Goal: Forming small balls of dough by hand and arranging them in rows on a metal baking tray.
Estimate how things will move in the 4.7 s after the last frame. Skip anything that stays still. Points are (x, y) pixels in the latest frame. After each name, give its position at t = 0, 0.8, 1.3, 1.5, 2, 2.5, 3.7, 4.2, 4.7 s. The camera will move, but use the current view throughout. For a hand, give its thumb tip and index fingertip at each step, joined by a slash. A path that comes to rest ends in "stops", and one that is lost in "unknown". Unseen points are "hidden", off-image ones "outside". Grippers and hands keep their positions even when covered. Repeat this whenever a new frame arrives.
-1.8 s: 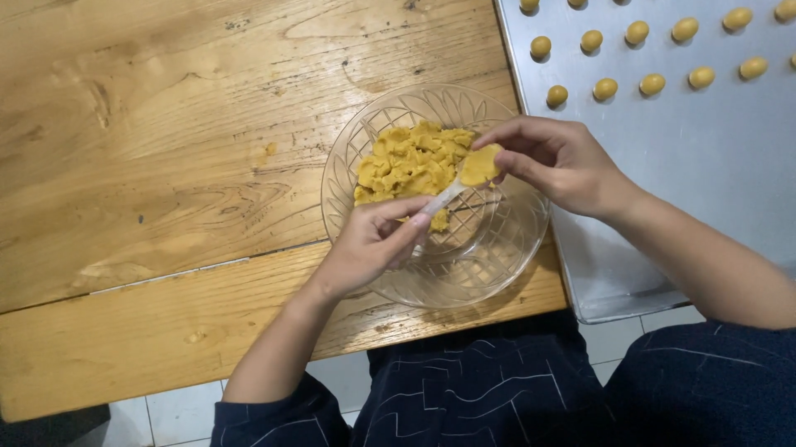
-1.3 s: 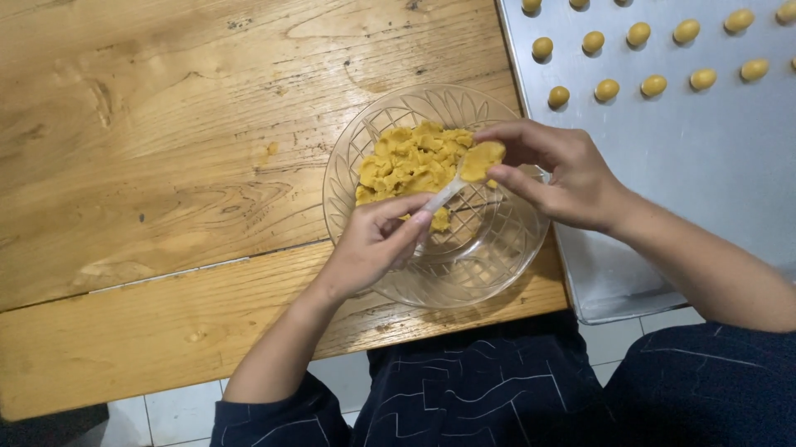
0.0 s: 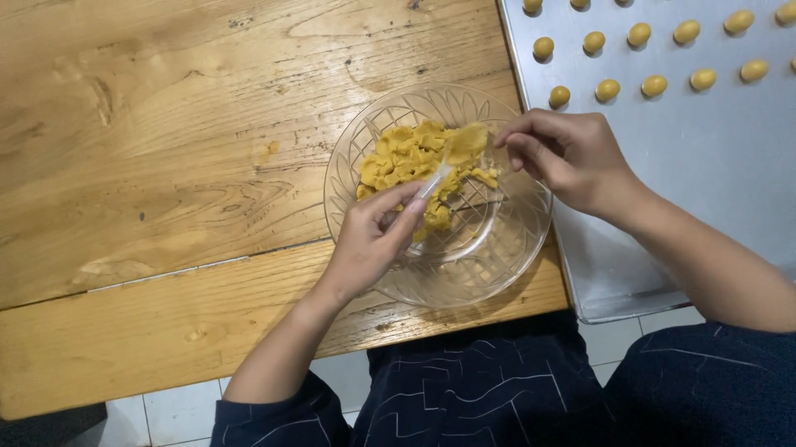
translucent white plastic spoon: (437, 179) (443, 185) (460, 201) (443, 184) (398, 157) (358, 257) stops
small piece of yellow dough: (465, 144) (476, 147) (485, 159) (500, 148) hidden hidden hidden hidden hidden
left hand: (418, 207)/(429, 186) (430, 216)/(438, 187) (451, 236)/(458, 204) (427, 217)/(434, 188) (388, 186)/(382, 153) (471, 131)/(533, 27) (429, 113)/(495, 42) (388, 111)/(459, 37) (429, 117)/(486, 50)
right hand: (512, 132)/(494, 141) (485, 173)/(495, 97) (474, 164)/(478, 131) (494, 159)/(485, 123) (468, 231)/(469, 229) (461, 181)/(460, 178) (379, 234)/(290, 105) (391, 313)/(275, 201) (398, 243)/(312, 127)

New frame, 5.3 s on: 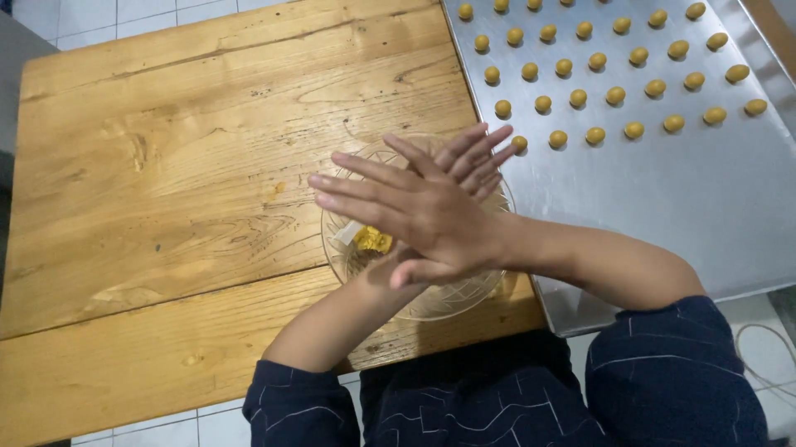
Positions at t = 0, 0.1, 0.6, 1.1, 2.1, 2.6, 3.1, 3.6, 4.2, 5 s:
small piece of yellow dough: hidden hidden hidden hidden hidden hidden hidden (438, 181) (456, 182) (487, 185)
left hand: (410, 153)/(472, 120) (430, 192)/(481, 138) (405, 149)/(464, 115) (411, 152)/(468, 119) (416, 149)/(466, 114) (425, 174)/(473, 124) (404, 147)/(464, 104) (433, 127)/(458, 133) (481, 177)/(508, 125) (482, 194)/(504, 138)
right hand: (394, 283)/(326, 202) (395, 249)/(332, 165) (398, 249)/(338, 159) (397, 276)/(333, 197) (394, 235)/(340, 159) (394, 269)/(332, 197) (390, 241)/(334, 164) (433, 175)/(414, 123) (468, 181)/(482, 158) (470, 193)/(497, 166)

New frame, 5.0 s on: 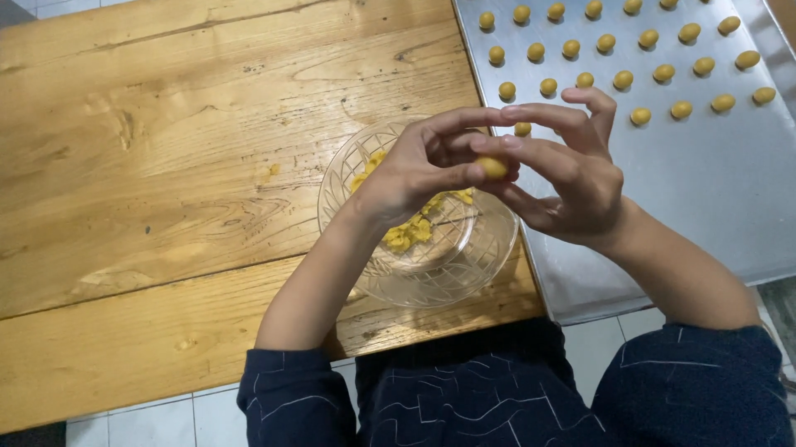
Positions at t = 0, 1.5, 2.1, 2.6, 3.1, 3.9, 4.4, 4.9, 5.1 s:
small piece of yellow dough: (491, 168) (488, 179) (489, 187) (638, 167) (792, 134) (782, 132) (779, 134) (779, 134) hidden
left hand: (487, 176)/(511, 118) (482, 185)/(505, 128) (493, 209)/(501, 86) (568, 270)/(560, 127) (573, 296)/(590, 201) (567, 283)/(582, 209) (548, 244)/(569, 177) (387, 171)/(384, 154) (366, 193)/(358, 188)
right hand: (473, 176)/(503, 147) (474, 183)/(498, 170) (492, 217)/(493, 145) (632, 184)/(644, 150) (786, 132)/(791, 127) (778, 137)/(795, 114) outside (589, 198)/(567, 168) (504, 199)/(485, 174)

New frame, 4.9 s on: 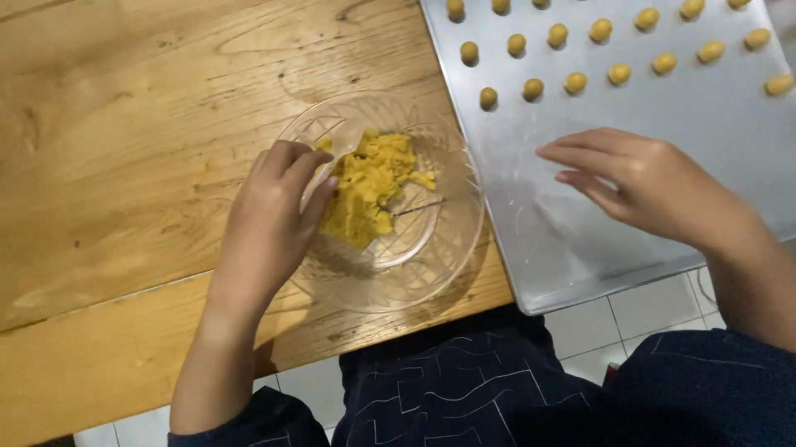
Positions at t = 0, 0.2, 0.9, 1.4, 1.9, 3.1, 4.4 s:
translucent white plastic spoon: (326, 168) (331, 165) (325, 138) (327, 143) (320, 137) (327, 140) (331, 144)
left hand: (333, 177)/(328, 156) (321, 194)/(311, 190) (315, 178)/(311, 160) (315, 178)/(313, 161) (307, 173)/(307, 157) (312, 175)/(310, 158) (317, 176)/(314, 162)
right hand: (568, 184)/(541, 151) (474, 189)/(450, 164) (409, 235)/(406, 218) (386, 233)/(408, 216) (394, 234)/(406, 221) (363, 220)/(363, 222) (442, 201)/(431, 204)

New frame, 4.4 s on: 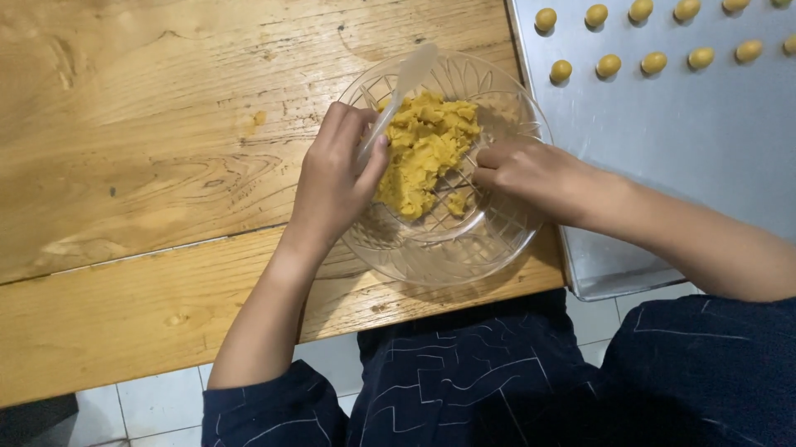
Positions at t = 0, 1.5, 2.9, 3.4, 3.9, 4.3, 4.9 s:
translucent white plastic spoon: (392, 107) (393, 113) (395, 113) (388, 103) (398, 103) (421, 125) (422, 129)
small piece of yellow dough: hidden hidden hidden hidden (492, 135) (510, 138) (508, 134)
left hand: (384, 139)/(380, 123) (387, 139)/(382, 125) (388, 142)/(383, 129) (380, 140)/(375, 121) (390, 146)/(388, 128) (406, 165)/(411, 149) (408, 166)/(413, 151)
right hand: (497, 179)/(483, 182) (468, 220)/(458, 212) (483, 213)/(477, 221) (494, 204)/(492, 215) (497, 137)/(477, 132) (501, 139)/(482, 142) (508, 128)/(476, 131)

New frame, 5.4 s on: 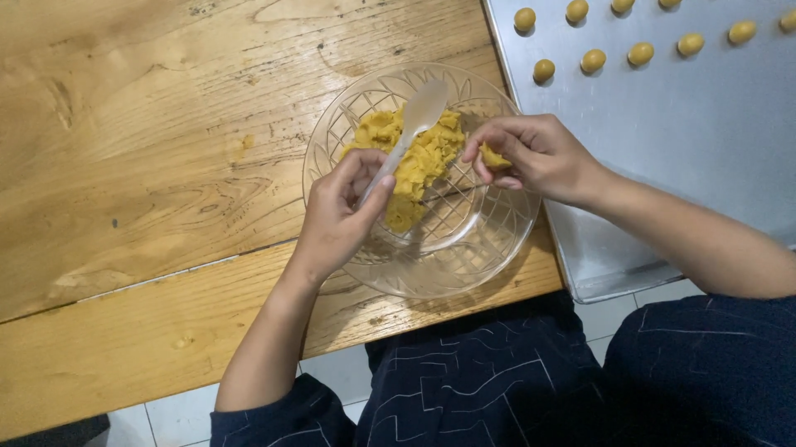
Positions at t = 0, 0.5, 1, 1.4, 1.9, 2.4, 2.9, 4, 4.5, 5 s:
translucent white plastic spoon: (400, 147) (403, 146) (402, 148) (403, 149) (427, 177) (438, 190) stops
small piece of yellow dough: (495, 156) (492, 164) (477, 179) (479, 170) (484, 154) (467, 164) (468, 171) (483, 161) stops
left hand: (390, 183)/(394, 169) (388, 184)/(394, 169) (387, 185)/(393, 170) (388, 184)/(393, 170) (414, 210)/(420, 189) (420, 219)/(429, 201) (425, 221)/(433, 204) (434, 227)/(438, 202) stops
right hand: (488, 130)/(465, 160) (485, 133)/(464, 170) (467, 182)/(454, 183) (468, 183)/(451, 165) (486, 164)/(460, 122) (471, 162)/(468, 154) (465, 174)/(471, 159) (474, 165)/(456, 157) (479, 168)/(454, 150) (484, 145)/(464, 147)

